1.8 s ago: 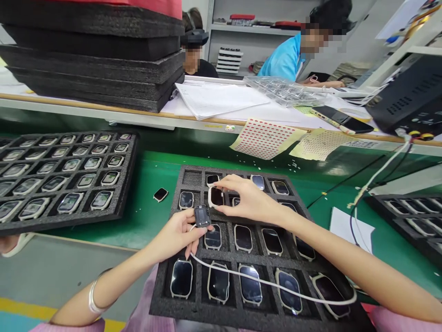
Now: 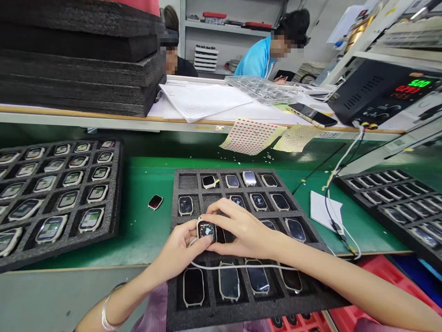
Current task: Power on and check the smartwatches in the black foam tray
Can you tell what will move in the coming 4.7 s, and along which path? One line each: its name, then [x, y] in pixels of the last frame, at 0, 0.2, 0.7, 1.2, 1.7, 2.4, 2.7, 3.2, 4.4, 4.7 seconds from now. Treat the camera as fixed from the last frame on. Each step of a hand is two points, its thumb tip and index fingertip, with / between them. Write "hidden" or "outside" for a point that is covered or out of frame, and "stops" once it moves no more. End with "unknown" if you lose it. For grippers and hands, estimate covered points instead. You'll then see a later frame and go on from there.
black charging dock with white cable: hidden hidden [199, 232] [189, 237] hidden hidden hidden hidden hidden [187, 260]
silver smartwatch: [207, 231] [206, 231] [211, 199] hidden hidden [207, 202] stops
silver smartwatch: [185, 206] [185, 206] [185, 206] [184, 203] [187, 233] [185, 241] [186, 241] [186, 242] [189, 239] [187, 205]
left hand: [214, 235]/[216, 230] [215, 236]/[216, 230] [213, 248]/[211, 232] [201, 249]/[198, 240] [200, 255]/[196, 232] [194, 244]/[195, 238] [195, 242]/[197, 237] [194, 243]/[196, 236] [198, 248]/[198, 230] [195, 270]/[198, 260]
right hand: [210, 242]/[201, 220] [210, 242]/[201, 220] [212, 211]/[206, 195] [186, 211]/[184, 202] [194, 246]/[180, 227] [188, 253]/[178, 237] [189, 253]/[179, 236] [189, 252]/[180, 232] [191, 251]/[180, 229] [187, 215]/[184, 197]

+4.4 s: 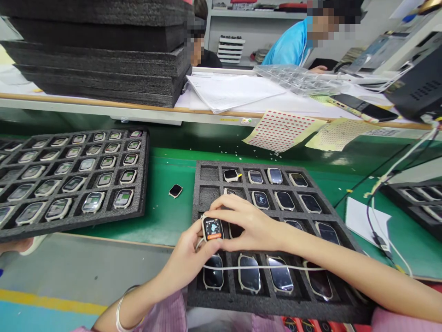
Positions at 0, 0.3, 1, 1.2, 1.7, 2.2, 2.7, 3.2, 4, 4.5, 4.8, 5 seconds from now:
black charging dock with white cable: hidden [211, 248] [198, 238] [198, 240] hidden hidden hidden hidden [218, 242] [223, 243] hidden hidden
silver smartwatch: [213, 229] [210, 197] stops
silver smartwatch: hidden [208, 226] [214, 215] [210, 243] [203, 245] [203, 245] [204, 246] [205, 247] [214, 229] stops
silver smartwatch: [238, 232] [238, 232] [238, 232] hidden hidden hidden hidden hidden [236, 231] [236, 248] [227, 245] [226, 248]
left hand: [222, 238]/[221, 222] [219, 258]/[221, 250] [214, 260]/[210, 245] [218, 266]/[214, 242] [213, 248]/[212, 247] [213, 248]/[213, 244] [213, 250]/[212, 244] [213, 250]/[213, 245] [232, 256]/[228, 245] [246, 269]/[239, 242] [241, 254]/[236, 240] [240, 254]/[235, 244]
right hand: [216, 240]/[205, 218] [210, 206]/[207, 189] [218, 230]/[212, 211] [217, 250]/[207, 230] [207, 258]/[198, 238] [207, 261]/[198, 236] [207, 261]/[200, 236] [209, 262]/[200, 238] [240, 242]/[235, 229] [246, 260]/[233, 236] [234, 255]/[223, 238] [234, 261]/[223, 238]

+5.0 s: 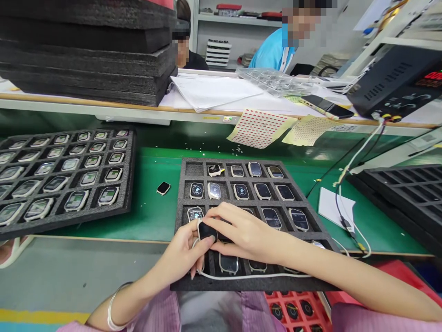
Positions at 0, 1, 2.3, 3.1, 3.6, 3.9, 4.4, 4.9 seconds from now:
silver smartwatch: [207, 231] [208, 238] [207, 233] [208, 236] [208, 237] [206, 246] [207, 241] [211, 235]
left hand: [217, 235]/[216, 229] [215, 239]/[214, 241] [213, 236]/[218, 238] [217, 238]/[218, 233] [219, 238]/[219, 233] [213, 250]/[216, 249] [216, 244]/[221, 234] [220, 251]/[222, 234]
right hand: [212, 241]/[203, 222] [211, 252]/[202, 225] [215, 242]/[200, 222] [210, 249]/[203, 221] [212, 250]/[202, 222] [218, 249]/[200, 230] [216, 265]/[199, 226] [212, 249]/[205, 220]

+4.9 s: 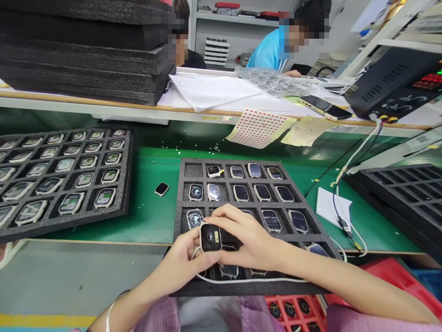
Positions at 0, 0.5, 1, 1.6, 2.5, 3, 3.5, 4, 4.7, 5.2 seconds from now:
black charging dock with white cable: hidden hidden hidden hidden [195, 228] [240, 237] hidden hidden hidden hidden
silver smartwatch: [211, 238] [213, 233] [209, 238] [210, 247] [220, 224] [220, 219] stops
silver smartwatch: [247, 215] [247, 215] [247, 215] hidden hidden [254, 230] [248, 227] [241, 224] [245, 233] [252, 240]
left hand: [221, 255]/[222, 237] [220, 245]/[222, 236] [217, 242]/[221, 235] [214, 251]/[215, 261] [212, 238]/[211, 225] [256, 261]/[247, 243] [351, 283]/[331, 235] [252, 232]/[247, 226] [253, 236]/[247, 236] [264, 245]/[253, 244]
right hand: [212, 252]/[204, 223] [213, 248]/[208, 217] [210, 253]/[200, 223] [222, 257]/[203, 232] [223, 232]/[217, 211] [249, 238]/[253, 229] [248, 253]/[239, 232] [245, 236]/[231, 214] [246, 243]/[233, 221] [247, 251]/[237, 224]

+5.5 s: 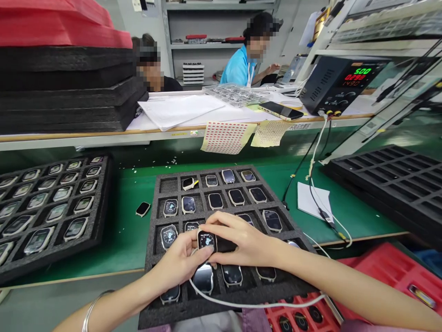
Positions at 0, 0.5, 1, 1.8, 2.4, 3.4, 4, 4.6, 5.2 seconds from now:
silver smartwatch: [245, 220] [245, 220] [245, 220] [245, 220] [246, 224] [230, 223] [230, 233] [234, 235] [232, 228]
left hand: [217, 245]/[219, 242] [216, 246]/[218, 239] [217, 246]/[219, 242] [218, 254]/[216, 246] [245, 235]/[238, 222] [244, 228]/[237, 228] [245, 239]/[244, 235] [244, 239]/[242, 244] [241, 233]/[239, 223]
right hand: [211, 257]/[200, 229] [212, 250]/[202, 230] [212, 249]/[202, 231] [215, 250]/[206, 229] [254, 231]/[247, 223] [236, 233]/[225, 216] [235, 244]/[226, 223] [246, 239]/[229, 220] [237, 243]/[224, 209]

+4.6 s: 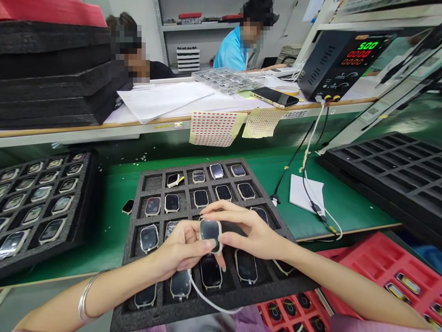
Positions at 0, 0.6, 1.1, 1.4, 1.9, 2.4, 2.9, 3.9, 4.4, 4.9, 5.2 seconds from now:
silver smartwatch: [211, 235] [209, 228] [208, 230] [210, 231] [211, 234] [212, 245] [211, 234] [208, 231] [210, 234] [205, 224] [201, 206]
black foam tray of smartwatches: [205, 230] [205, 230] [205, 230] [205, 230] [205, 230] [205, 230] [205, 230] [205, 230] [205, 230] [204, 229] [200, 216]
left hand: [218, 241]/[219, 245] [216, 234]/[218, 222] [214, 232]/[215, 223] [214, 234]/[213, 223] [215, 238]/[215, 231] [213, 252]/[219, 236] [217, 240]/[214, 220] [219, 240]/[222, 235] [223, 247]/[220, 243] [212, 232]/[212, 235] [210, 214]/[207, 219]
right hand: [218, 242]/[203, 220] [212, 244]/[201, 208] [212, 243]/[199, 212] [212, 246]/[200, 214] [213, 249]/[200, 216] [224, 245]/[202, 224] [215, 256]/[201, 216] [214, 237]/[204, 217] [211, 240]/[203, 216] outside/[187, 324] [193, 312]/[179, 302]

